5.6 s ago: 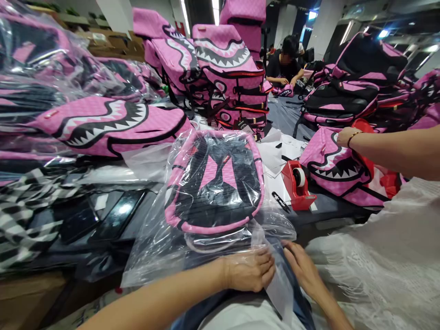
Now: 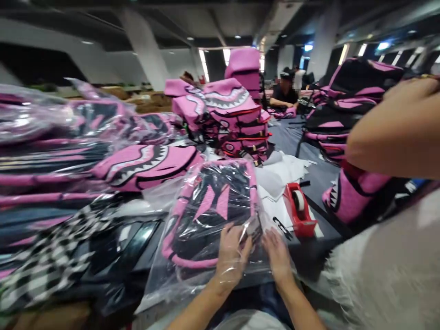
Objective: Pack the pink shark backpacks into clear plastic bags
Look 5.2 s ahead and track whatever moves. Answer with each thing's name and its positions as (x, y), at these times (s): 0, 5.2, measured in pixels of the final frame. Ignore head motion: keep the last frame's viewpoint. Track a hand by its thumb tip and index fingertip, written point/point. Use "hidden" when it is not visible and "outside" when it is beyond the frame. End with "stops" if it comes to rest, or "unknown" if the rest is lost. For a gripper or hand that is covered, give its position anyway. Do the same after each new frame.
pink and black shark backpack: (213, 211) (201, 225)
left hand: (247, 234)/(249, 233) (183, 223)/(184, 208)
right hand: (267, 237)/(267, 227) (216, 253)/(205, 253)

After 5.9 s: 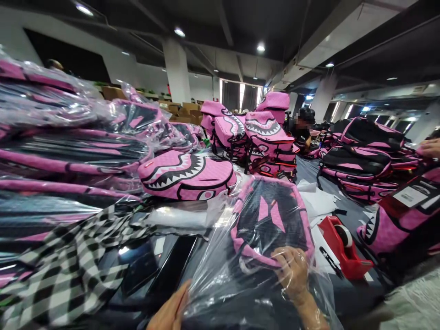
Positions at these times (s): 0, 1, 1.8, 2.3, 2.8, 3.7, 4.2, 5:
clear plastic bag: (258, 257) (252, 257) (262, 253) (243, 254) (253, 257) (260, 245) (261, 240) (261, 238)
left hand: (185, 294)/(195, 277) (169, 305)/outside (193, 271)/(187, 286) (186, 262)/(181, 274) (187, 279)/(181, 272) (184, 262)/(190, 270) (231, 266)/(235, 254) (256, 260)/(253, 266)
right hand: (273, 254)/(269, 250) outside unknown

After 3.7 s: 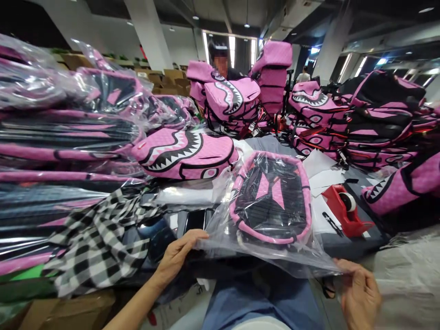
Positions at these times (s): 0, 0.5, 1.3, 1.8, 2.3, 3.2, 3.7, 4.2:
left hand: (199, 236)/(206, 241) (244, 237)/(245, 227) (266, 230)/(263, 235) (266, 234)/(264, 241) (264, 231)/(257, 234) (267, 228)/(257, 235) (266, 230)/(257, 231) (267, 229)/(257, 231)
right hand: (358, 268)/(348, 269) (342, 243)/(334, 249) (340, 245)/(332, 252) (348, 263)/(346, 266) (335, 250)/(328, 256) (355, 225)/(353, 229) (364, 215)/(365, 222) (367, 228)/(368, 244)

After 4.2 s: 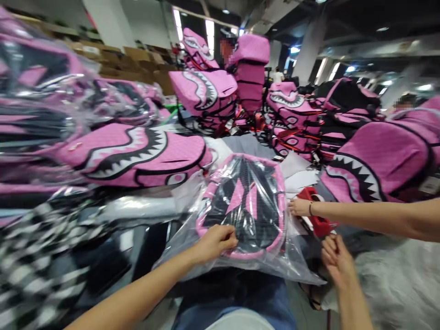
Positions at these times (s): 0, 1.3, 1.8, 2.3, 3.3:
left hand: (237, 242)/(226, 245) (161, 278)/(171, 246) (173, 231)/(178, 228) (218, 245)/(213, 232) (212, 233)/(208, 235)
right hand: (331, 230)/(331, 245) (252, 250)/(257, 248) stops

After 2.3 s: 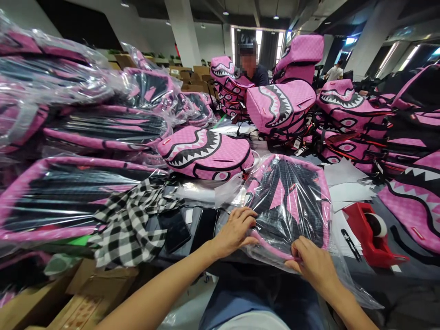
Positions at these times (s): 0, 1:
left hand: (259, 242)/(255, 228) (255, 228)/(251, 229)

